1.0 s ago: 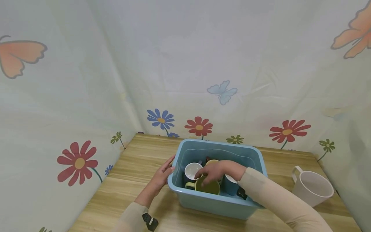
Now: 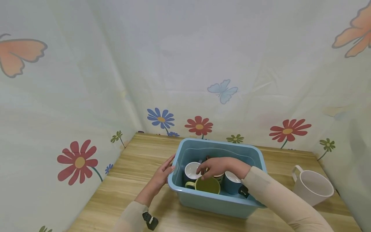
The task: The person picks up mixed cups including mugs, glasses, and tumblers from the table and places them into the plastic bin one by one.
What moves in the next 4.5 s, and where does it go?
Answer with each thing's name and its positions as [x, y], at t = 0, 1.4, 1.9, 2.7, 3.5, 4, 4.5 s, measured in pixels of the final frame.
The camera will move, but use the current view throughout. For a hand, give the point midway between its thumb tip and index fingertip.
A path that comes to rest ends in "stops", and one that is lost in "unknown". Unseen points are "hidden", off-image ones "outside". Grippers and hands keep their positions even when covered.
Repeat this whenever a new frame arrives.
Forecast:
right hand: [195, 175] [205, 163] [213, 162] [227, 159] [242, 158] [257, 158] [260, 160]

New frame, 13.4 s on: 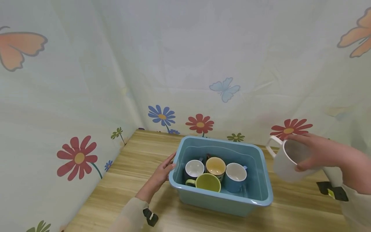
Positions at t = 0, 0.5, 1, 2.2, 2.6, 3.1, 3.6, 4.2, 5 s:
large off-white plastic mug: [293, 159] [281, 158] [268, 160] [255, 167] [251, 171] [248, 174] [247, 177] [246, 179] [244, 181]
right hand: [286, 151] [271, 152] [258, 154] [244, 162] [241, 167] [238, 171] [236, 174] [234, 177] [231, 179]

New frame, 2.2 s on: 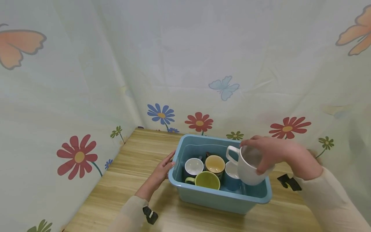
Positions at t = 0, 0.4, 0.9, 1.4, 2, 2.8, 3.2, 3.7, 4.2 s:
large off-white plastic mug: [253, 165] [250, 169] [247, 172] [246, 175] [245, 177] [243, 179] stops
right hand: [243, 160] [239, 165] [237, 169] [235, 172] [233, 174] [230, 177] stops

